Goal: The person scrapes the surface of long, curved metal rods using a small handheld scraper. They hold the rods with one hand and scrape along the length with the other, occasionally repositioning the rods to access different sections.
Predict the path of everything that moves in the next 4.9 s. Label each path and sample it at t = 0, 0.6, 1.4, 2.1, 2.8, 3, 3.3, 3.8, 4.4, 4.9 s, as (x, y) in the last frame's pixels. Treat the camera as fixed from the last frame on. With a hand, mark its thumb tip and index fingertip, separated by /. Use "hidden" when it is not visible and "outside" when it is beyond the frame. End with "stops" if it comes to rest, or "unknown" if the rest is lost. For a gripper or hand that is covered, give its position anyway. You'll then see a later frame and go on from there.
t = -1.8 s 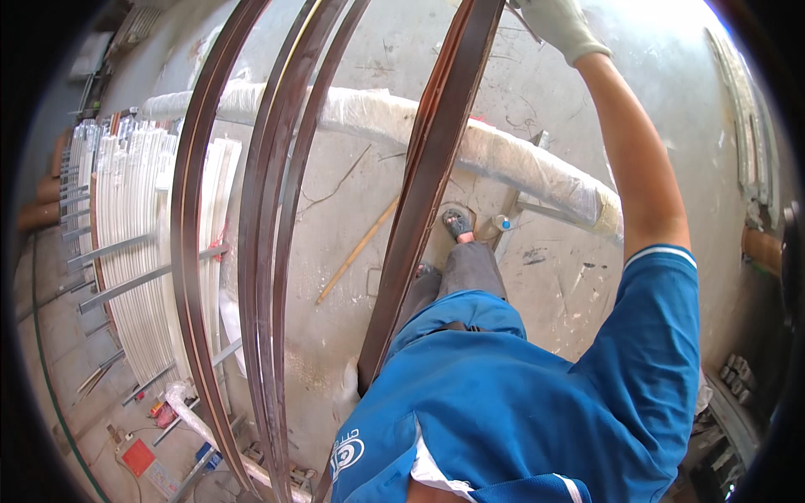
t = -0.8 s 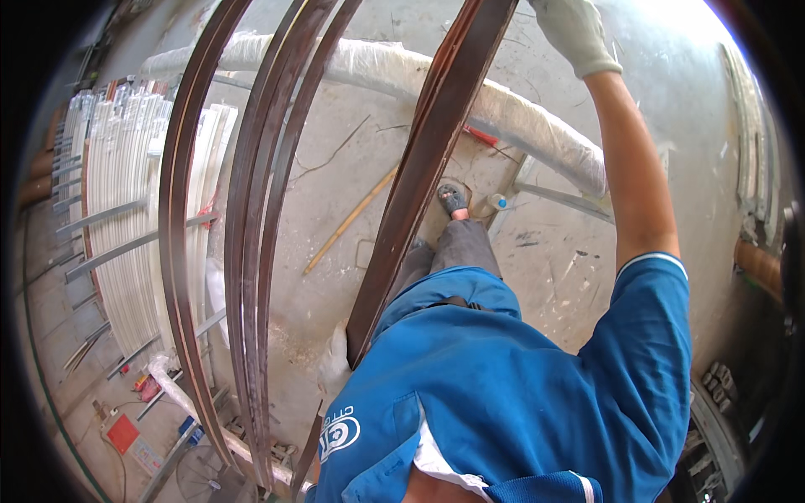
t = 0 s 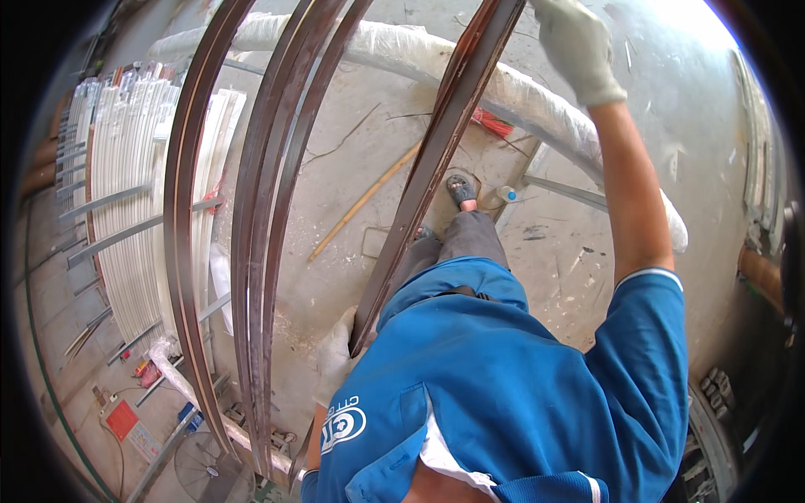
long dark brown molding strip: (420, 189) (424, 187) (425, 194) (423, 196) (423, 203) (423, 202) (423, 202) (423, 201) (429, 177) (420, 161)
small dark scraper blade: hidden (536, 100) (495, 115) (493, 115) (491, 111) (524, 86) (506, 112) (502, 115) (595, 48) (467, 103)
right hand: (543, 16)/outside (534, 119)/(519, 104) (497, 129)/(487, 100) (496, 127)/(482, 98) (503, 121)/(489, 100) (527, 95)/(517, 72) (515, 120)/(507, 91) (504, 130)/(490, 103) (599, 57)/(584, 39) (475, 106)/(448, 75)

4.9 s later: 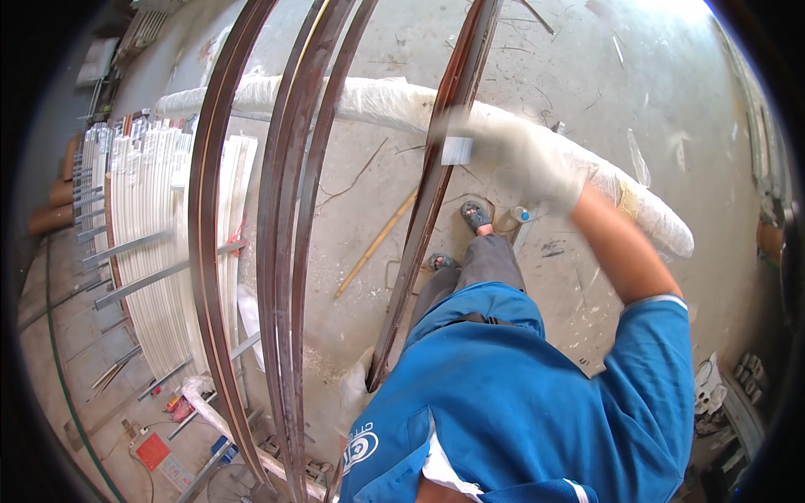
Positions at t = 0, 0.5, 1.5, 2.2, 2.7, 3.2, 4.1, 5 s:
long dark brown molding strip: (426, 201) (445, 200) (426, 248) (412, 291) (408, 307) (380, 341) (376, 362) (377, 362)
small dark scraper blade: (457, 150) (568, 29) hidden (515, 259) (465, 259) (397, 357) (384, 383) (379, 389)
left hand: (395, 378)/(375, 349) (393, 367)/(370, 348) (408, 368)/(378, 340) (395, 402)/(349, 373) (380, 391)/(376, 373) (375, 399)/(360, 391) stops
right hand: (465, 151)/(435, 124) (562, 40)/(545, 31) (481, 200)/(438, 175) (510, 264)/(505, 251) (468, 277)/(461, 244) (403, 363)/(399, 353) (394, 388)/(392, 379) (395, 395)/(388, 392)

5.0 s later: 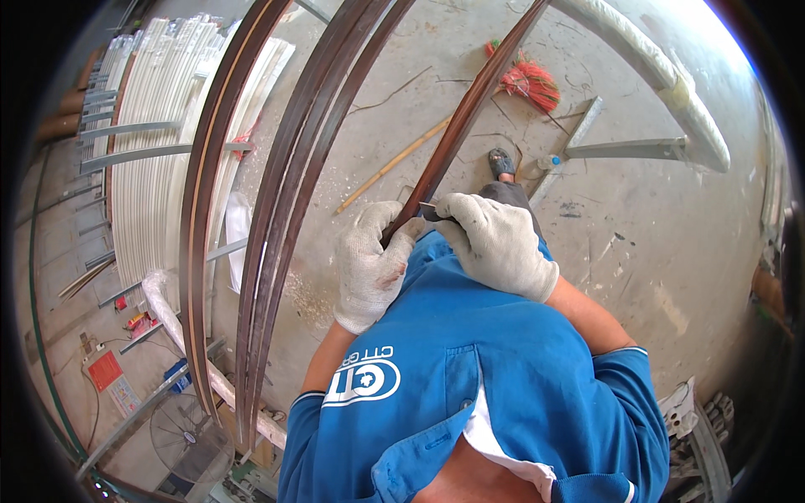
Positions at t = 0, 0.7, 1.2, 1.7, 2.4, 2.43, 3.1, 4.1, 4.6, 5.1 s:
long dark brown molding strip: (434, 174) (451, 154) (483, 94) (500, 56) (482, 127) (480, 128) (426, 173) (396, 222) (385, 235) (384, 258)
small dark scraper blade: (429, 209) (439, 169) (545, 0) outside outside outside (534, 85) (441, 142) (469, 132) (472, 137)
left hand: (416, 226)/(404, 217) (424, 227)/(414, 199) (418, 242)/(408, 225) (409, 256)/(400, 247) (409, 268)/(393, 249) (411, 267)/(393, 249) (404, 258)/(375, 228) (360, 279)/(349, 242) (361, 329)/(334, 336) (361, 328)/(340, 339)
right hand: (447, 226)/(444, 212) (462, 179)/(460, 167) (558, 13)/(560, 3) outside outside outside (543, 95)/(531, 83) (452, 147)/(458, 136) (479, 139)/(479, 119) (483, 143)/(484, 123)

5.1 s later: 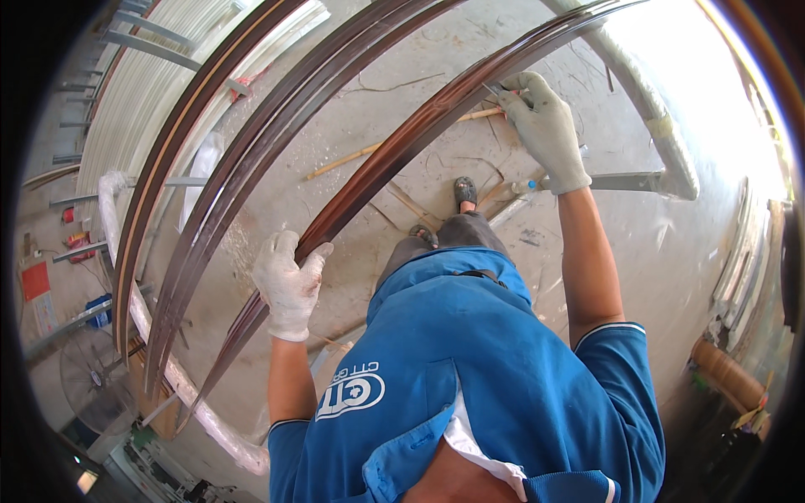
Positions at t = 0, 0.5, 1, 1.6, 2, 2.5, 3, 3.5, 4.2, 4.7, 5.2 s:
long dark brown molding strip: (384, 166) (367, 183) (367, 181) (395, 154) (366, 187) (342, 214) (285, 282) (278, 288) (295, 295) (254, 347) (234, 373)
small dark scraper blade: (497, 92) (471, 108) (445, 126) (474, 110) (424, 149) (352, 213) (299, 269) (317, 227) (359, 209) (256, 337) (261, 323)
left hand: (325, 248)/(299, 253) (295, 285)/(273, 289) (282, 304)/(260, 314) (351, 219)/(334, 229) (361, 213)/(340, 206) (237, 358)/(230, 348) (241, 354)/(231, 345) (222, 383)/(218, 376) (242, 367)/(234, 366) (247, 363)/(240, 353) (210, 404)/(205, 396)
right hand: (505, 97)/(509, 85) (472, 111)/(482, 102) (445, 118)/(458, 112) (461, 115)/(470, 108) (454, 127)/(451, 118) (437, 138)/(444, 136) (304, 268)/(311, 261) (323, 236)/(335, 231) (362, 222)/(377, 216) (265, 341)/(271, 336) (266, 330)/(276, 326)

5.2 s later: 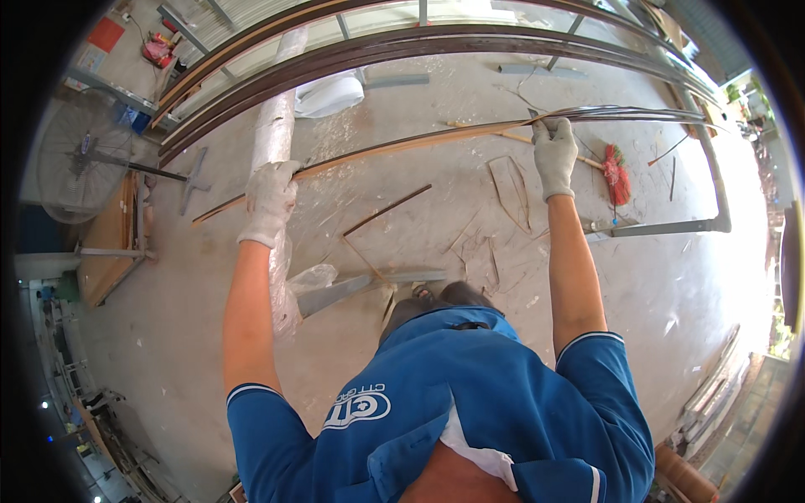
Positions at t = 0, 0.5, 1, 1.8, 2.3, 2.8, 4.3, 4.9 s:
long dark brown molding strip: (430, 138) (437, 130) (413, 133) (339, 157) (303, 156) (277, 167) (299, 180) (295, 189)
small dark scraper blade: (535, 113) (544, 108) (499, 106) (299, 169) (270, 169) hidden (326, 194) (348, 187)
left hand: (291, 181)/(295, 167) (295, 176)/(300, 158) (300, 173)/(305, 156) (236, 222)/(234, 214) (241, 206)/(241, 196) (242, 205)/(242, 194) (230, 227)/(232, 210) (236, 233)/(231, 215)
right hand: (535, 120)/(542, 126) (547, 115)/(552, 121) (499, 110)/(508, 112) (307, 169)/(319, 169) (267, 179)/(277, 178) (232, 200)/(240, 199) (326, 202)/(329, 195) (340, 198)/(345, 188)

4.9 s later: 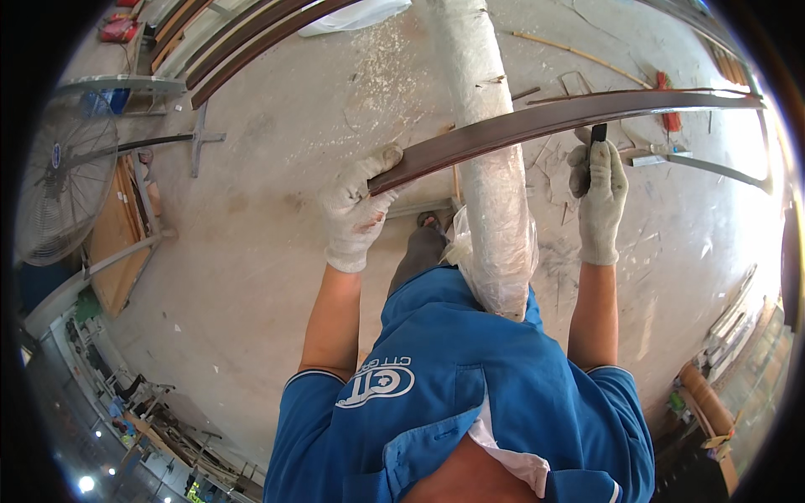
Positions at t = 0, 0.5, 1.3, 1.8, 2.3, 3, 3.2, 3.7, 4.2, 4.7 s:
long dark brown molding strip: (535, 122) (546, 106) (565, 87) (591, 85) (562, 86) (565, 90) (584, 95) (593, 106) (575, 118) (544, 119)
small dark scraper blade: (599, 132) (660, 97) hidden hidden hidden hidden hidden hidden hidden hidden
left hand: (405, 184)/(390, 156) (393, 172)/(383, 148) (389, 165)/(382, 148) (391, 144)/(384, 140) (408, 141)/(401, 129) (422, 139)/(416, 126) (419, 149)/(411, 133) (411, 170)/(397, 149) (410, 167)/(398, 143) (412, 168)/(411, 143)
right hand: (594, 145)/(584, 129) (654, 111)/(654, 92) (648, 83)/(646, 52) (470, 129)/(445, 95) (505, 98)/(494, 64) (452, 121)/(441, 91) (432, 157)/(396, 131) (681, 96)/(677, 81) (602, 120)/(593, 90) (545, 125)/(529, 84)

